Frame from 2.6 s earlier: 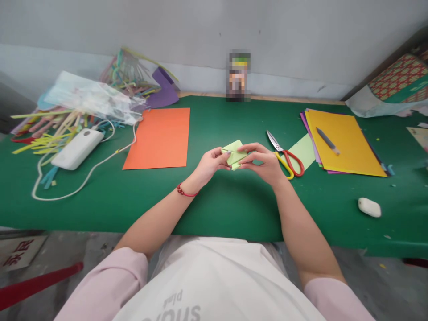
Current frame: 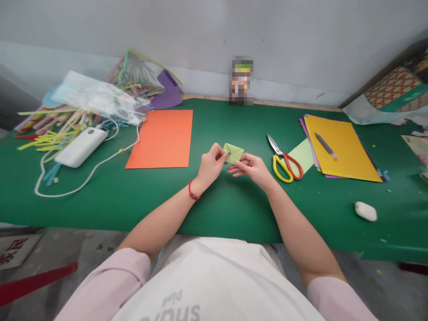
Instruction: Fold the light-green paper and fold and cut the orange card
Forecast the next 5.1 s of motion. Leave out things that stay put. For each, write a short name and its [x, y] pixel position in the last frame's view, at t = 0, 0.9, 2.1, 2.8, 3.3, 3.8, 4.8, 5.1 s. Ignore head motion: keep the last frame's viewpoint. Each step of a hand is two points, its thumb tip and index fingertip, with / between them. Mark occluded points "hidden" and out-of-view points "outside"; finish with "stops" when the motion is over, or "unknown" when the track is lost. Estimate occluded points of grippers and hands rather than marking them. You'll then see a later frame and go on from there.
left hand: [231, 152]/[221, 158] [232, 150]/[229, 149] [229, 150]/[225, 154] [229, 152]/[225, 157] [227, 147]/[227, 145] [236, 156]/[233, 164] [231, 160]/[227, 165] [225, 154]/[229, 156]
right hand: [234, 161]/[235, 164] [232, 160]/[234, 167] [229, 160]/[232, 164] [231, 162]/[230, 163] [232, 160]/[233, 162] [234, 157]/[234, 163] [243, 152]/[240, 148] [237, 159]/[238, 147]

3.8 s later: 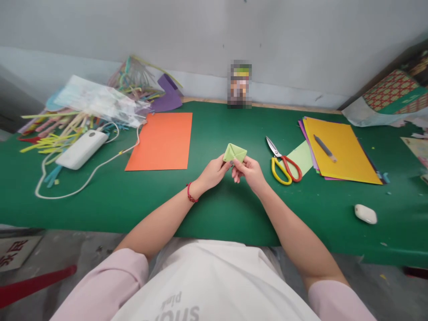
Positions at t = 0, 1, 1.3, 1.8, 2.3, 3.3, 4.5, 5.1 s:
left hand: [234, 159]/[231, 166] [229, 162]/[225, 167] [223, 157]/[227, 158] [230, 160]/[226, 167] [227, 159]/[226, 168] [226, 158]/[234, 151] [233, 156]/[234, 159] [232, 158]/[232, 160]
right hand: [232, 159]/[233, 165] [242, 154]/[239, 150] [235, 162]/[237, 150] [237, 155]/[239, 154] [240, 153]/[239, 158] stops

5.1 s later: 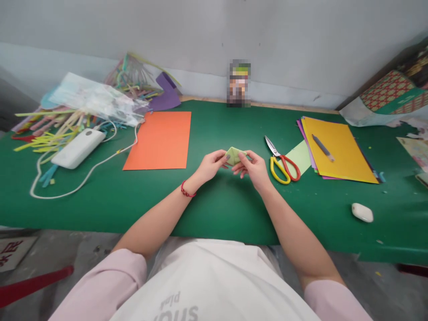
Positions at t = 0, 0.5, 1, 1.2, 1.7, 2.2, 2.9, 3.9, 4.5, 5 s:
left hand: [231, 157]/[231, 159] [228, 152]/[231, 155] [233, 161]/[228, 163] [232, 156]/[226, 159] [231, 152]/[227, 160] [231, 154]/[224, 159] [231, 152]/[224, 160] [225, 148]/[225, 156] [231, 155]/[228, 161] [232, 156]/[230, 161]
right hand: [239, 152]/[238, 158] [237, 155]/[241, 149] [235, 158]/[231, 153] [232, 159]/[231, 147] [232, 159]/[233, 159] [232, 160]/[234, 164] [230, 160]/[235, 164] [232, 156]/[236, 161] [232, 160]/[236, 164] [232, 158]/[239, 154]

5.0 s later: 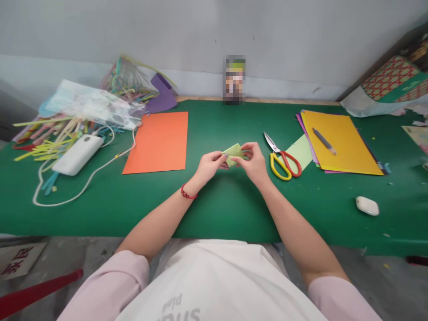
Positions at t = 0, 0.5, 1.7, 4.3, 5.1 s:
left hand: [230, 155]/[229, 160] [230, 154]/[230, 160] [230, 161]/[228, 146] [198, 249]/[210, 213] [228, 154]/[229, 161]
right hand: [230, 157]/[238, 152] [233, 159]/[241, 162] [229, 155]/[229, 167] [232, 153]/[233, 153] [226, 162]/[230, 162]

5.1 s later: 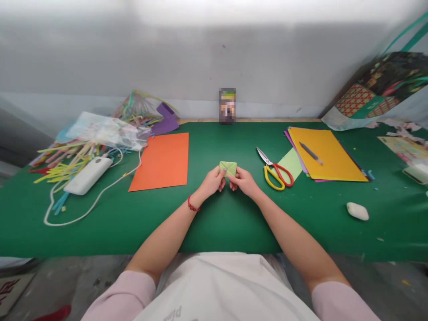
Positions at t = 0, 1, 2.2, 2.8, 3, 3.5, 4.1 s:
folded light-green paper: [228, 169] [221, 165] [221, 170] [231, 172] [232, 173] [227, 170] [230, 169]
left hand: [227, 168]/[228, 175] [225, 167]/[218, 158] [222, 166]/[222, 161] [234, 181]/[230, 165] [233, 179]/[230, 167] [232, 173]/[227, 163] [232, 170]/[228, 173]
right hand: [225, 176]/[228, 175] [239, 141]/[236, 152] [241, 150]/[240, 142] [233, 167]/[235, 175] [232, 168]/[235, 175] [226, 174]/[228, 175] [228, 171]/[229, 178]

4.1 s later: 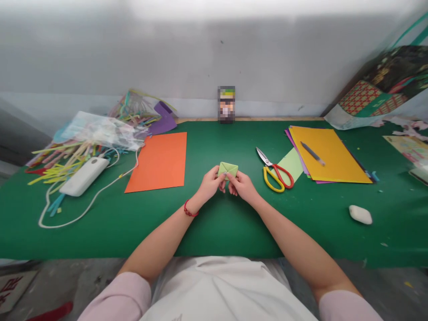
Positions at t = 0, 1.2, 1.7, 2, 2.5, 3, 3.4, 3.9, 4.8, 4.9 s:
folded light-green paper: [228, 170] [232, 168] [232, 168] [232, 169] [233, 173] [233, 177] [232, 176] [218, 166] [226, 177] [225, 172]
left hand: [230, 172]/[226, 174] [226, 168]/[224, 184] [232, 173]/[228, 181] [231, 173]/[225, 186] [229, 171]/[227, 188] [232, 175]/[229, 179] [230, 172]/[229, 179] [218, 168]/[219, 166] [227, 184]/[225, 172] [225, 180]/[224, 168]
right hand: [226, 173]/[227, 180] [229, 172]/[232, 179] [230, 171]/[233, 179] [228, 172]/[231, 181] [230, 171]/[236, 186] [232, 172]/[238, 180] [232, 170]/[237, 180] [268, 157]/[269, 155] [264, 167]/[265, 165] [264, 166]/[266, 165]

